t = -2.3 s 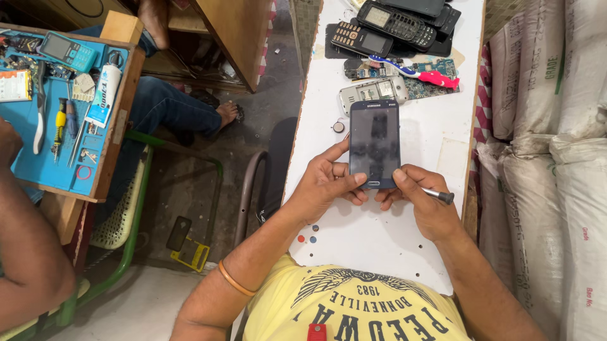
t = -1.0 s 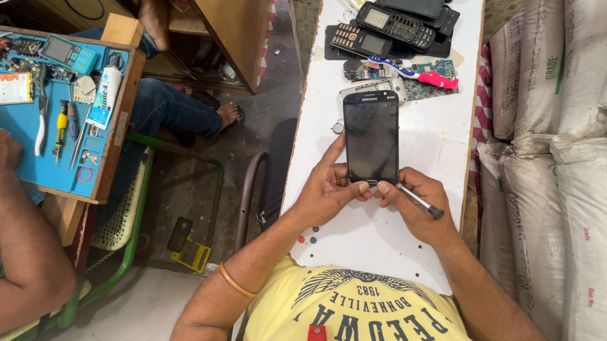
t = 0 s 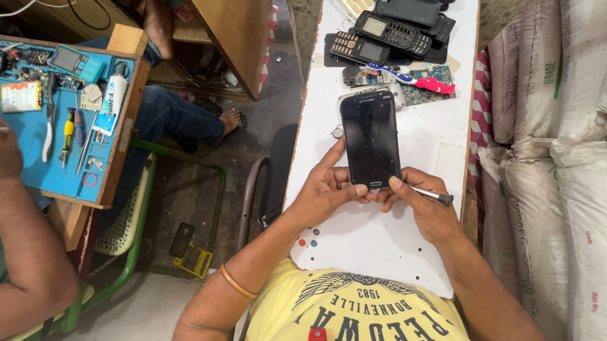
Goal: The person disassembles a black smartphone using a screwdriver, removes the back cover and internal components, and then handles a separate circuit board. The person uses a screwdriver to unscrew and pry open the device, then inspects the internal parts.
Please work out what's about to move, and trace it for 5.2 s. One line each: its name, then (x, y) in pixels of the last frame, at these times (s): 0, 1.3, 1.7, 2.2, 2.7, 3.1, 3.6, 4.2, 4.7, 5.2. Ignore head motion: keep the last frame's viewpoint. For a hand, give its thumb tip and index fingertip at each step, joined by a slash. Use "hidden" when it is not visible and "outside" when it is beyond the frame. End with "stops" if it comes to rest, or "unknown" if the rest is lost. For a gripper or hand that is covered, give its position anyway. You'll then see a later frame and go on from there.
black Samsung smartphone: (371, 140) (351, 172) (345, 186) (346, 186) (345, 187) (346, 177) (372, 192) (382, 207) (388, 218) (385, 202)
silver screwdriver with black cap: (425, 192) (417, 204) (401, 206) (400, 200) (402, 205) (396, 202) (430, 191) (423, 191) (424, 188) (441, 180)
left hand: (362, 188)/(349, 132) (335, 182)/(281, 146) (357, 196)/(367, 183) (356, 194)/(374, 183) (357, 197)/(365, 183) (360, 196)/(366, 188) (362, 184)/(358, 170) (373, 187)/(379, 181) (378, 187)/(388, 185) (368, 179)/(374, 169)
right hand: (395, 181)/(384, 189) (387, 194)/(399, 191) (377, 204)/(384, 193) (379, 200)/(384, 185) (380, 196)/(385, 188) (376, 196)/(378, 188) (416, 192)/(410, 173) (406, 188)/(398, 178) (409, 184)/(400, 178) (427, 179)/(421, 163)

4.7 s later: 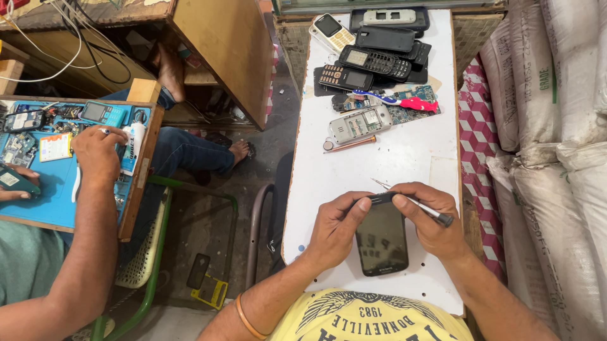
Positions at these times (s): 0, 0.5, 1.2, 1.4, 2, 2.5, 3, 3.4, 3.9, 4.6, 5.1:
black Samsung smartphone: (381, 234) (377, 218) (371, 214) (372, 216) (369, 215) (370, 215) (367, 216) (364, 204) (366, 202) (364, 207) (364, 208)
silver screwdriver with black cap: (414, 203) (425, 193) (395, 214) (396, 215) (395, 216) (395, 213) (389, 216) (410, 197) (408, 214) (399, 227) (403, 227)
left hand: (365, 205)/(377, 202) (359, 198)/(366, 187) (354, 198)/(362, 181) (354, 199)/(362, 181) (352, 196)/(361, 183) (351, 196)/(359, 182) (351, 194)/(359, 182) (336, 185)/(343, 173) (342, 202)/(338, 177) (353, 217)/(349, 202) (352, 218)/(341, 191)
right hand: (399, 200)/(391, 195) (412, 193)/(405, 179) (383, 214)/(378, 196) (382, 215)/(376, 197) (381, 215)/(376, 197) (382, 209)/(378, 192) (377, 208)/(376, 195) (389, 199)/(395, 181) (387, 212)/(390, 200) (380, 221)/(380, 210) (380, 222)/(381, 211)

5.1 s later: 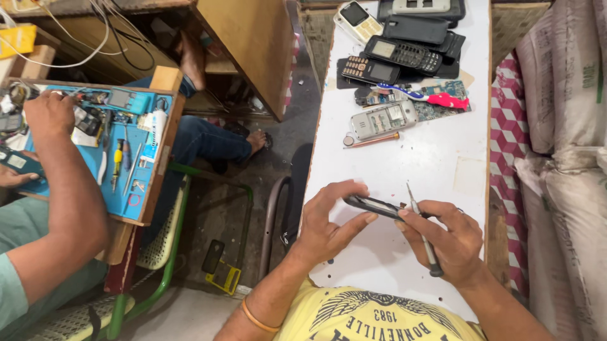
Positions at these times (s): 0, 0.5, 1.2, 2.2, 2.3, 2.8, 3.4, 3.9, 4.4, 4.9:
black Samsung smartphone: (384, 207) (382, 211) (402, 221) (409, 220) (408, 219) (403, 217) (398, 220) (400, 219) (399, 220) (398, 211)
silver screwdriver with black cap: (424, 229) (435, 217) (443, 232) (448, 228) (446, 229) (445, 232) (442, 238) (441, 239) (449, 243) (449, 241)
left hand: (371, 217)/(361, 189) (374, 224)/(372, 210) (392, 233)/(395, 217) (401, 229)/(400, 222) (400, 228)/(399, 221) (387, 219)/(388, 203) (386, 223)/(386, 216) (387, 223)/(389, 214) (389, 225)/(395, 205) (380, 221)/(390, 208)
right hand: (399, 222)/(402, 212) (409, 221)/(417, 200) (418, 231)/(422, 217) (412, 227)/(417, 214) (412, 225)/(416, 212) (410, 225)/(420, 214) (404, 230)/(417, 220) (403, 229)/(418, 220) (411, 234)/(423, 227) (407, 232)/(422, 217)

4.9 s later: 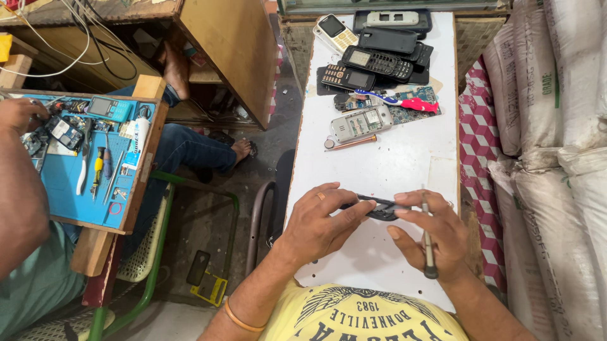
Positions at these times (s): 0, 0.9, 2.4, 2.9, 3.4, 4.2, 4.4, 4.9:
black Samsung smartphone: (379, 207) (373, 209) (368, 207) (363, 206) (359, 201) (344, 175) (346, 176) (348, 179)
silver screwdriver with black cap: (427, 235) (435, 223) (415, 237) (409, 246) (401, 247) (408, 229) (410, 212) (403, 218)
left hand: (363, 218)/(372, 205) (354, 221)/(351, 209) (343, 197)/(348, 180) (342, 199)/(341, 171) (338, 196)/(336, 170) (332, 198)/(309, 157) (333, 200)/(314, 158) (336, 204)/(323, 165)
right hand: (389, 228)/(402, 213) (400, 213)/(408, 204) (382, 224)/(389, 213) (377, 232)/(379, 223) (374, 233)/(369, 225) (388, 209)/(379, 199) (382, 204)/(384, 187) (376, 208)/(378, 200)

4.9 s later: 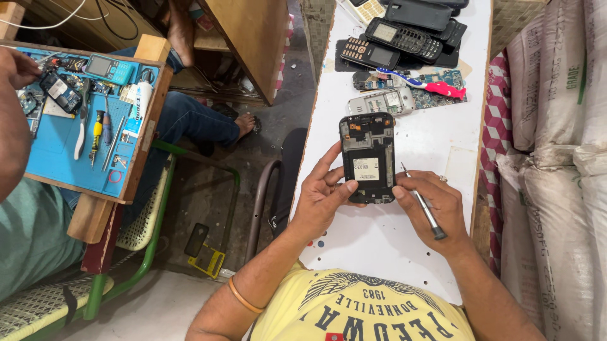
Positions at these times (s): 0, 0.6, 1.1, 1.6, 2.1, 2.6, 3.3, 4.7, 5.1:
black Samsung smartphone: (368, 158) (370, 161) (370, 161) (371, 161) (363, 170) (364, 175) (369, 187) (389, 217) (388, 218)
silver screwdriver with black cap: (423, 203) (422, 205) (422, 206) (423, 206) (403, 224) (401, 225) (424, 219) (442, 232) (440, 235)
left hand: (353, 183)/(342, 142) (356, 188)/(345, 144) (355, 187)/(345, 145) (356, 188)/(345, 146) (370, 200)/(352, 146) (369, 204)/(362, 148) (367, 222)/(375, 160) (382, 228)/(382, 213) (381, 230)/(381, 216)
right hand: (396, 190)/(398, 182) (396, 192)/(398, 187) (394, 193)/(397, 189) (396, 193)/(398, 190) (373, 215)/(382, 203) (368, 226)/(379, 205) (387, 213)/(397, 194) (397, 224)/(399, 209) (393, 228)/(395, 211)

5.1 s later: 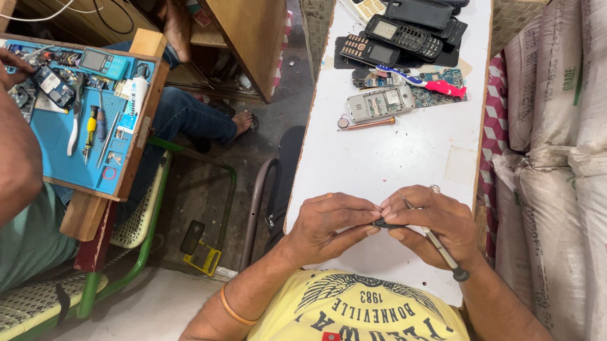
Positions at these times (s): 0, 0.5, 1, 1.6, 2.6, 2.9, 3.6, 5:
black Samsung smartphone: (382, 223) (378, 213) (374, 212) (374, 201) (373, 186) (360, 171) (351, 176) (343, 170)
silver screwdriver with black cap: (434, 240) (426, 247) (431, 242) (434, 224) (446, 209) (498, 264) (492, 210) (382, 223)
left hand: (375, 234)/(376, 221) (372, 232)/(371, 219) (366, 235)/(363, 211) (355, 217)/(354, 205) (358, 189)/(361, 174) (343, 169)/(345, 152) (333, 167)/(337, 149) (342, 173)/(351, 141)
right hand: (387, 233)/(389, 216) (378, 232)/(386, 214) (383, 227)/(391, 212) (388, 215)/(397, 193) (407, 194)/(413, 169) (437, 250)/(465, 230) (445, 174)/(436, 161) (349, 224)/(353, 198)

